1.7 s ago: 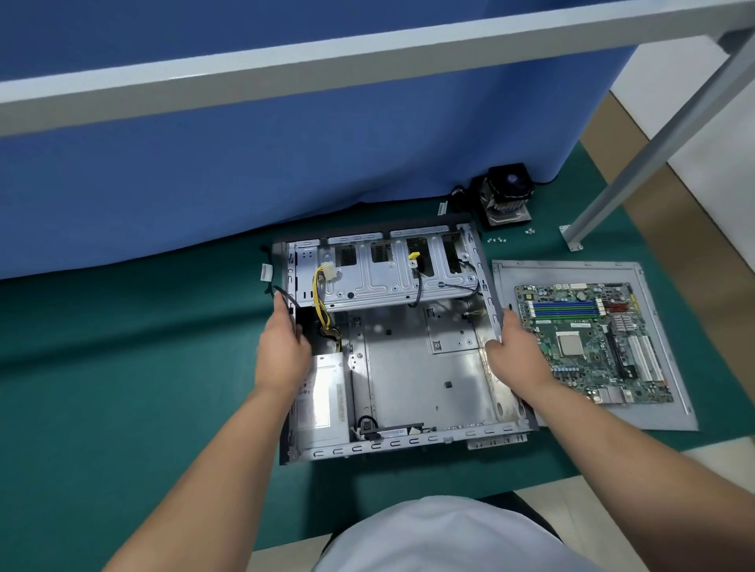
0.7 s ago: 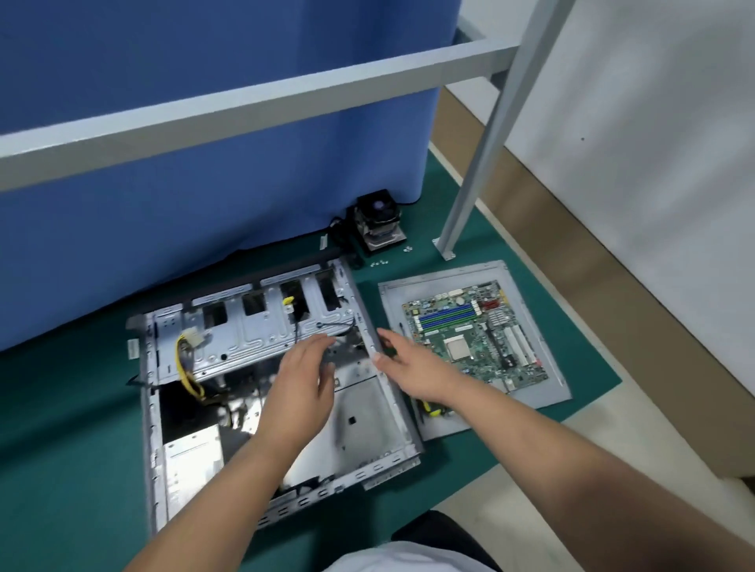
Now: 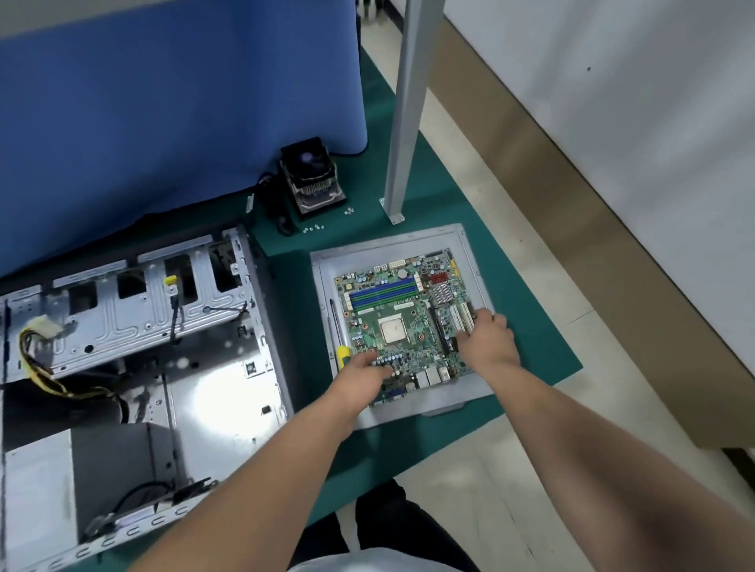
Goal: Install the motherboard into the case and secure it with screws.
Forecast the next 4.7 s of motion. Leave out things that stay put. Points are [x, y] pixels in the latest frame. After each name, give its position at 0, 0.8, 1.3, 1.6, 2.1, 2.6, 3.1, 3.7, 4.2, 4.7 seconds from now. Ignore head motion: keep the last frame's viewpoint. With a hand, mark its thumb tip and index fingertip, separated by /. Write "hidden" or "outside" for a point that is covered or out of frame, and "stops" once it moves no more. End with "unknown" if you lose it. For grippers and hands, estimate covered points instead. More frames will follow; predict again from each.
green motherboard: [405, 324] [422, 330] [402, 326] [317, 319] [124, 374] [42, 431] [68, 482] [138, 442] [147, 441] [174, 414]
left hand: [388, 368]/[376, 351] [365, 352]/[346, 340] [358, 337]/[341, 328] [269, 338]/[241, 320] [62, 404]/[83, 389] outside outside [39, 452]/[41, 430] [38, 438]/[35, 394] [41, 433]/[46, 391]
right hand: [461, 331]/[479, 317] [465, 338]/[492, 346] [456, 332]/[486, 334] [383, 316]/[410, 324] [138, 462]/[117, 417] [26, 542]/[43, 491] outside/[24, 527] [134, 503]/[140, 464] [161, 480]/[167, 452] [194, 457]/[189, 436]

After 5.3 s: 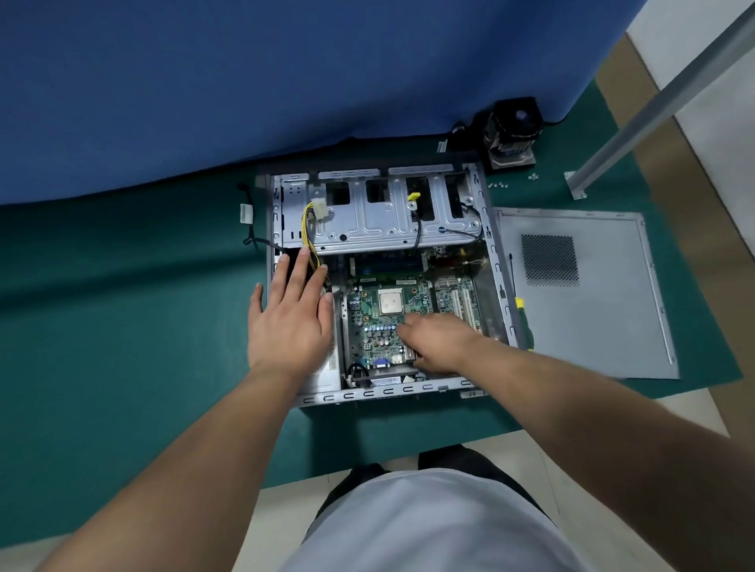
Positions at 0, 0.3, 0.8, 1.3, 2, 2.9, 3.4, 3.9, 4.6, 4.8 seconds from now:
left hand: [322, 293]/[317, 266] [321, 293]/[317, 268] [320, 294]/[317, 270] [321, 295]/[318, 272] [322, 295]/[317, 272] [321, 296]/[317, 274] [320, 295]/[317, 274] [320, 296]/[317, 274] [342, 314]/[328, 288] [348, 330]/[333, 294]
right hand: [420, 364]/[412, 340] [424, 367]/[410, 353] [430, 367]/[416, 367] [449, 341]/[447, 340] [444, 348]/[446, 344] [430, 285]/[432, 293] [424, 291]/[434, 289] [402, 337]/[390, 311] [445, 327]/[449, 305] [444, 329]/[453, 312]

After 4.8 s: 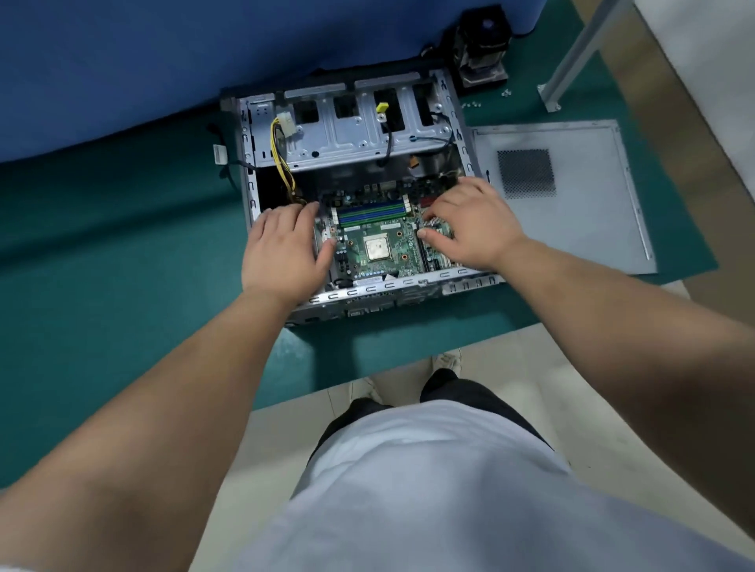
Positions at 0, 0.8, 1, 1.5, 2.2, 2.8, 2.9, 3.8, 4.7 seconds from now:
left hand: [327, 237]/[310, 207] [322, 245]/[317, 220] [360, 244]/[362, 229] [386, 265]/[381, 237] [355, 265]/[389, 246] [382, 255]/[394, 243] [390, 234]/[401, 228] [456, 80]/[437, 46] [461, 88]/[444, 61]
right hand: [420, 227]/[430, 218] [437, 221]/[434, 210] [447, 215]/[437, 206] [448, 214]/[444, 213] [446, 216]/[444, 221] [444, 216]/[445, 225] [444, 213]/[444, 224] [492, 107]/[488, 101] [502, 121]/[504, 118]

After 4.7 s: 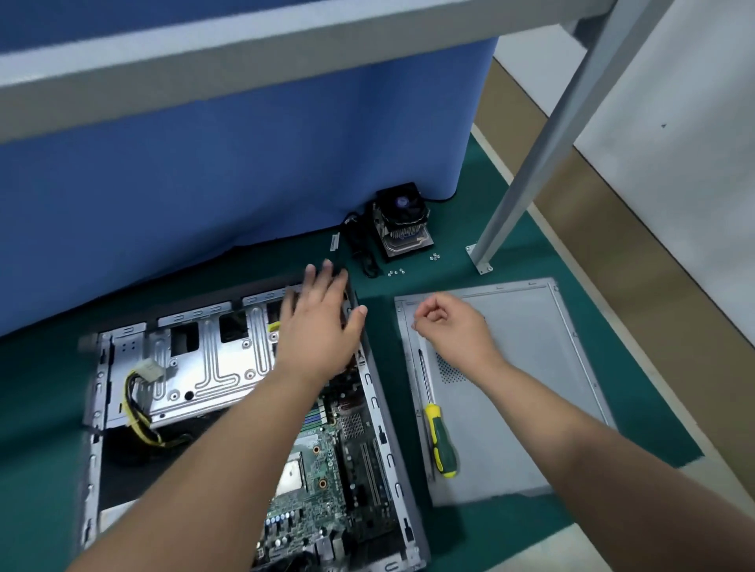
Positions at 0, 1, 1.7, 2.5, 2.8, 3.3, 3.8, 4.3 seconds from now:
yellow and green screwdriver: [433, 413] [433, 413] [433, 417] [310, 452] [272, 466] [245, 489] [236, 481] [216, 463]
small silver screw: hidden [339, 432] [325, 433] [226, 412] [188, 451] [177, 465] [178, 466] [139, 484]
left hand: [361, 301]/[344, 267] [333, 439]/[336, 434] [319, 440]/[319, 434] [210, 439]/[219, 423] [184, 464]/[188, 446] [170, 480]/[193, 450] [170, 481]/[196, 455] [145, 497]/[152, 481]
right hand: [418, 321]/[418, 321] [342, 434]/[335, 429] [439, 443]/[450, 426] [350, 458]/[330, 436] [324, 463]/[326, 427] [304, 468]/[307, 443] [288, 455]/[295, 433] [265, 433]/[263, 417]

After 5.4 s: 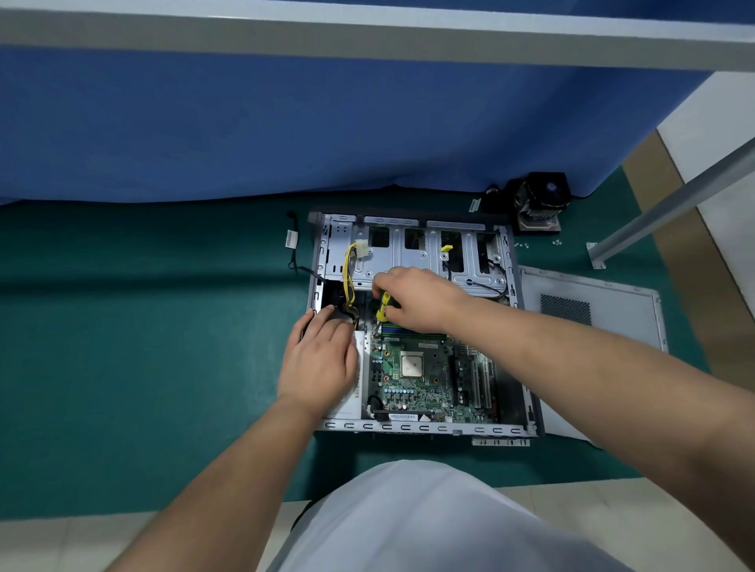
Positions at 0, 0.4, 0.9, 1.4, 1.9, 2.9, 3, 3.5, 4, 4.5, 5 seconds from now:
left hand: [347, 339]/[347, 334] [347, 339]/[347, 335] [347, 339]/[348, 337] [347, 340]/[347, 335] [356, 369]/[356, 331] [353, 375]/[355, 341] stops
right hand: [387, 306]/[380, 295] [385, 308]/[374, 297] [386, 315]/[373, 295] [394, 316]/[375, 312] [395, 319]/[386, 313] [381, 309]/[389, 303] [368, 312]/[397, 300] [374, 316]/[379, 302] [397, 311]/[376, 306] [369, 308]/[386, 304] [390, 305]/[386, 297]

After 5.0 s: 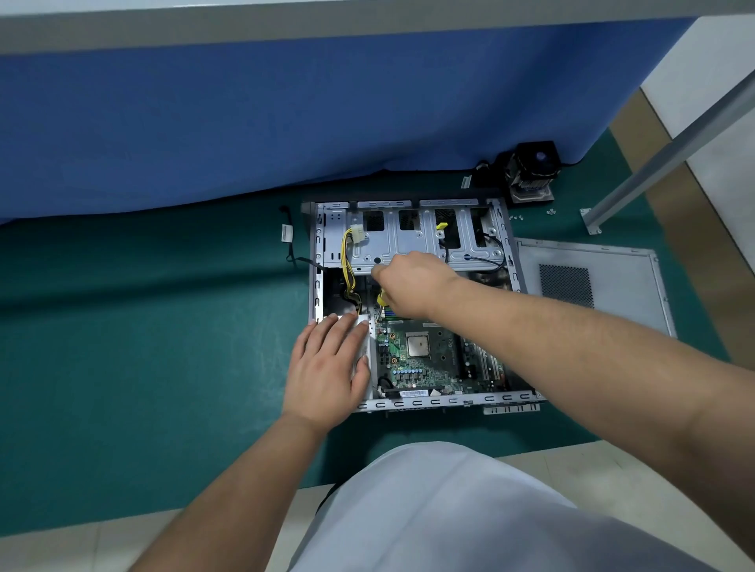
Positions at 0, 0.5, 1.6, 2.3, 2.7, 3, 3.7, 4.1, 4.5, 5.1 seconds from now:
yellow and green screwdriver: [382, 301] [383, 301] [384, 304] [390, 294] [439, 285] [489, 284] [559, 226] [532, 212] [531, 213] [559, 244]
left hand: [357, 357]/[359, 324] [357, 357]/[359, 324] [357, 358]/[359, 325] [359, 357]/[360, 325] [404, 320]/[408, 310] [474, 255]/[490, 264] [474, 212]/[464, 179] [473, 214]/[464, 182] [473, 214]/[465, 182] [498, 246]/[499, 222]
right hand: [390, 285]/[385, 278] [392, 292]/[378, 283] [398, 292]/[383, 287] [399, 284]/[403, 274] [456, 282]/[466, 282] [500, 310]/[499, 299] [545, 231]/[546, 241] [525, 220]/[525, 223] [529, 219]/[528, 223] [532, 256]/[534, 254]

